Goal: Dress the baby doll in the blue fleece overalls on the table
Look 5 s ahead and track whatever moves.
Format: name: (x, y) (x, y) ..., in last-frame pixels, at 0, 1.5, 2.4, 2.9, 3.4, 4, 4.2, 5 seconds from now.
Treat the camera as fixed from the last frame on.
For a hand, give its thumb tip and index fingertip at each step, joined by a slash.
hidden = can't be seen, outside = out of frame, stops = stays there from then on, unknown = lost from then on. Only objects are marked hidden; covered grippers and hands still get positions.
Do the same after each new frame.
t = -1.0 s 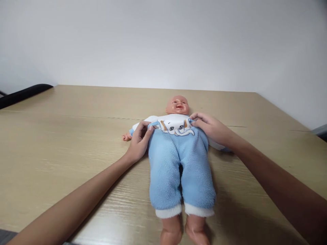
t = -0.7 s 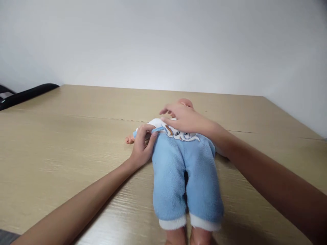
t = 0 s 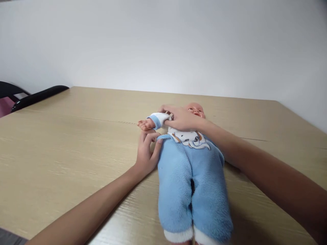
baby doll: (190, 151) (192, 155) (192, 155) (193, 154) (193, 154) (192, 154) (194, 154) (192, 157)
blue fleece overalls: (192, 180) (196, 185) (197, 185) (199, 185) (200, 183) (195, 182) (195, 182) (193, 181)
left hand: (161, 140)/(161, 139) (167, 122)/(167, 129) (166, 123)/(165, 129) unknown
right hand: (167, 123)/(160, 118) (185, 131)/(185, 128) (185, 130)/(186, 128) (187, 127)/(189, 126) (188, 124)/(190, 124) (215, 144)/(216, 137) (238, 167)/(240, 149) (244, 143)/(246, 138)

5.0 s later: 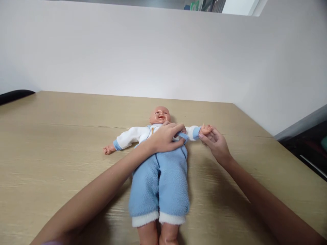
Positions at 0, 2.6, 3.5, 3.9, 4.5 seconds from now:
left hand: (183, 140)/(185, 136) (177, 130)/(177, 128) (185, 135)/(185, 134) (185, 144)/(183, 142) (189, 148)/(195, 131)

